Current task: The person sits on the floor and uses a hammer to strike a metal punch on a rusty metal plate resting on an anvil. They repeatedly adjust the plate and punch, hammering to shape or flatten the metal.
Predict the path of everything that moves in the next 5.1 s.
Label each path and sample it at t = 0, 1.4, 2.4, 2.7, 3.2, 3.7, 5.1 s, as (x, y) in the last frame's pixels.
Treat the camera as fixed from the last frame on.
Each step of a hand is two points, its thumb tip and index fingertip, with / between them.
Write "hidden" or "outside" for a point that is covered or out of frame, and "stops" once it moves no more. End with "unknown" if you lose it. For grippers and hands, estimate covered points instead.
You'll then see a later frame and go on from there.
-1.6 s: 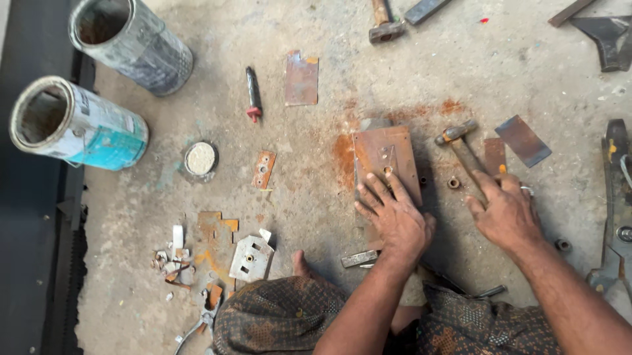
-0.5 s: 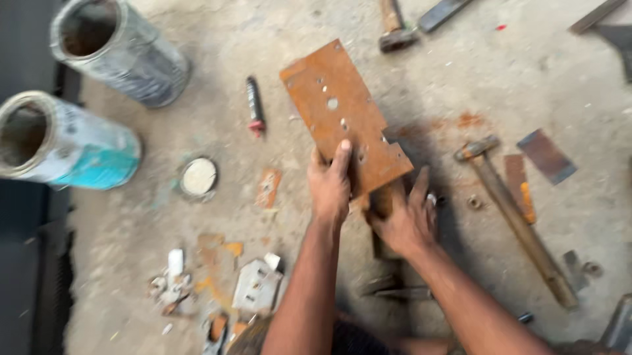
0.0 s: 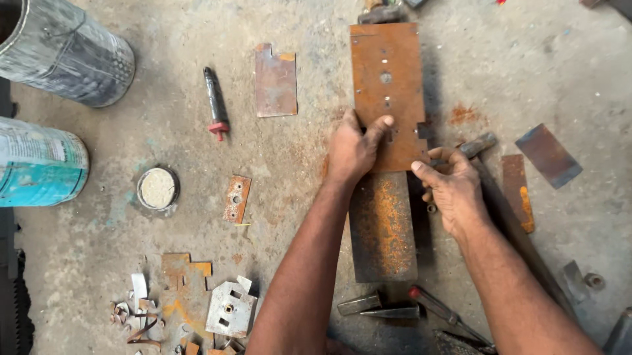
rusty metal plate with holes and tabs: (388, 101) (393, 108) (388, 105) (385, 106) (382, 108) (381, 107) (470, 177)
ball-peen hammer with wooden handle: (518, 232) (458, 262) (463, 266) (461, 268) (447, 276) (450, 277) (466, 263)
left hand: (387, 119)/(366, 115) (396, 123)/(356, 127) (391, 126)/(351, 131) (388, 126)/(349, 132) (387, 127)/(348, 131) (385, 127)/(348, 135) (447, 128)/(444, 132)
right hand: (415, 167)/(428, 154) (445, 267)/(475, 230) (451, 261)/(473, 230) (449, 261)/(470, 228) (444, 250)/(439, 233) (446, 255)/(456, 230) (526, 199)/(571, 148)

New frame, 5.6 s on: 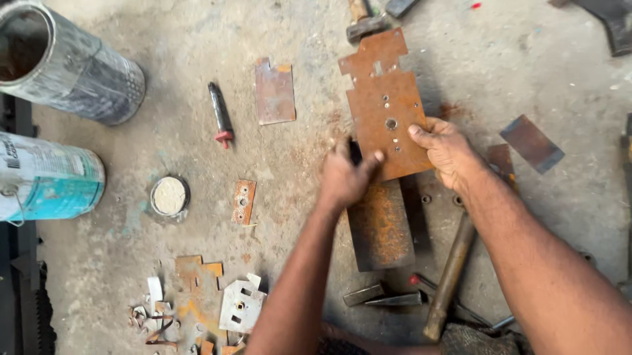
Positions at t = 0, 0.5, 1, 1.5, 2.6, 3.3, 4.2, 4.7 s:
rusty metal plate with holes and tabs: (386, 106) (379, 114) (379, 114) (379, 114) (377, 115) (375, 111) (374, 113) (428, 96)
ball-peen hammer with wooden handle: (460, 247) (460, 247) (469, 255) (456, 270) (471, 261) (477, 259) (463, 266) (495, 278)
left hand: (380, 154)/(350, 130) (376, 163)/(358, 137) (373, 159)/(355, 135) (373, 158)/(356, 135) (370, 160)/(353, 137) (370, 162)/(349, 136) (371, 162)/(345, 135) (383, 157)/(384, 148)
right hand: (408, 125)/(403, 121) (402, 131)/(404, 127) (453, 241)/(481, 216) (442, 261)/(470, 221) (454, 243)/(482, 209) (448, 245)/(469, 209) (443, 245)/(455, 211) (480, 246)/(496, 216)

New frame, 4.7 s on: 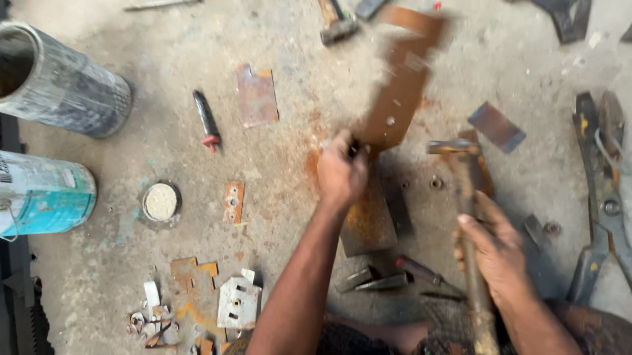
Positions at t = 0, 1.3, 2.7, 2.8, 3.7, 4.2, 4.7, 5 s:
rusty metal plate with holes and tabs: (400, 87) (371, 220) (365, 179) stops
ball-peen hammer with wooden handle: (472, 247) (417, 245) (427, 234) (447, 228) (470, 181) (486, 172) (472, 191) (466, 207)
left hand: (363, 146)/(365, 139) (353, 165)/(331, 161) (368, 175)/(330, 158) (370, 170)/(327, 158) (366, 176)/(325, 157) stops
right hand: (459, 222)/(472, 194) (406, 218)/(408, 188) (479, 248)/(436, 227) (469, 245)/(430, 215) (489, 191)/(462, 164) (503, 184)/(480, 149) (483, 211)/(459, 177) (480, 225)/(448, 192)

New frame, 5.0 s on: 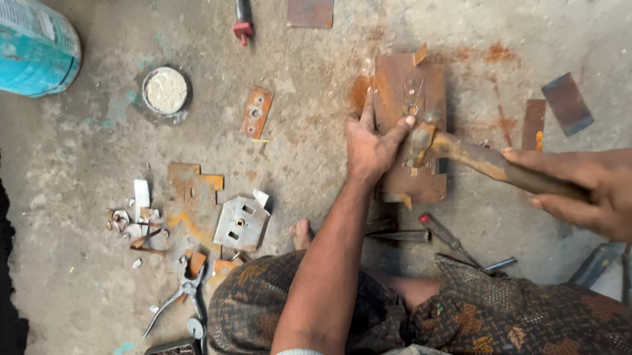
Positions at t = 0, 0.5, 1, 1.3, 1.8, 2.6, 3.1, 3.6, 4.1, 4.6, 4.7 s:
rusty metal plate with holes and tabs: (411, 126) (412, 124) (410, 129) (399, 132) (319, 151) (331, 115) (283, 123) (304, 171) (402, 208) (421, 180) (415, 176)
ball-peen hammer with wooden handle: (528, 177) (511, 204) (547, 266) (517, 258) (528, 255) stops
rusty iron anvil block with holes: (407, 130) (407, 130) (407, 130) (407, 130) (407, 130) (417, 121) (380, 141) (379, 105) (386, 85) stops
left hand: (419, 117)/(370, 86) (422, 116)/(374, 85) (415, 113)/(372, 84) (393, 115)/(381, 103) (298, 132)/(300, 121) (308, 103)/(316, 93) (249, 119)/(254, 102) (284, 175)/(287, 149) (398, 210)/(395, 179) (413, 153)/(373, 152) (409, 143)/(372, 142)
right hand: (524, 200)/(500, 159) (520, 232)/(478, 187) (540, 258)/(544, 233) (494, 241)/(515, 215) (429, 229)/(444, 194) (425, 167)/(449, 172) (379, 184)/(381, 123) (365, 137)/(381, 90) (410, 282)/(427, 218) (442, 226)/(442, 195) (433, 229)/(433, 197)

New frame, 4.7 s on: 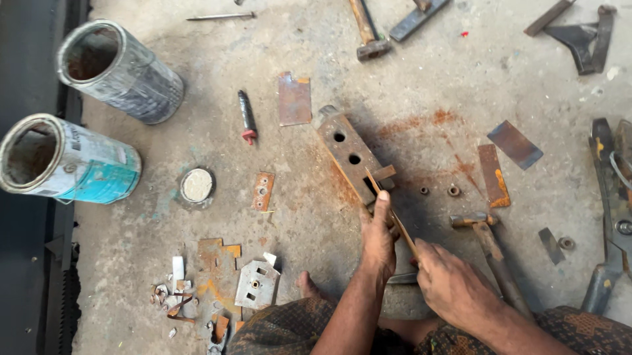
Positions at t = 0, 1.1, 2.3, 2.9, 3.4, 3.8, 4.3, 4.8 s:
rusty metal plate with holes and tabs: (399, 223) (398, 236) (394, 231) (382, 235) (381, 237) (376, 232) (362, 218) (371, 204)
ball-peen hammer with wooden handle: (506, 281) (456, 229) (485, 201) (446, 239) (447, 213) (452, 215) (462, 192) (427, 188)
left hand: (382, 196)/(362, 200) (371, 195)/(343, 198) (368, 197)/(336, 206) (355, 199)/(328, 206) (358, 197)/(333, 202) (350, 202)/(343, 205) (321, 194)/(327, 187) (343, 163)/(340, 170)
right hand: (423, 268)/(420, 239) (469, 287)/(474, 244) (461, 241)/(469, 201) (450, 259)/(449, 224) (470, 263)/(450, 215) (455, 261)/(447, 211) (480, 240)/(480, 195) (453, 229)/(454, 188)

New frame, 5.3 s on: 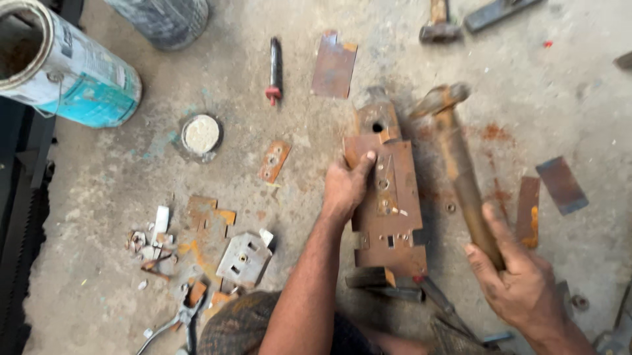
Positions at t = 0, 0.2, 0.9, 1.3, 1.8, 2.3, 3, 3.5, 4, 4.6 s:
rusty metal plate with holes and tabs: (386, 207) (388, 206) (500, 318) (416, 302) (399, 256) (392, 251) (399, 252) (402, 254) (397, 250) (389, 249)
ball-peen hammer with wooden handle: (472, 202) (460, 212) (527, 273) (453, 264) (492, 258) (459, 260) (448, 260) (501, 265) (451, 279) (478, 277)
left hand: (372, 153)/(366, 160) (371, 155)/(367, 161) outside/(457, 345) (428, 281)/(399, 246) (400, 232)/(373, 212) (396, 225)/(350, 199) (405, 229)/(353, 205) (410, 228)/(355, 205) (403, 226)/(351, 204) (389, 225)/(342, 206)
right hand: (466, 250)/(486, 208) (461, 254)/(478, 210) (488, 316)/(492, 290) (424, 306)/(423, 273) (469, 289)/(475, 273) (458, 304)/(472, 266) (445, 303)/(461, 262) (468, 288)/(491, 252) (448, 301)/(459, 263) (470, 287)/(479, 249)

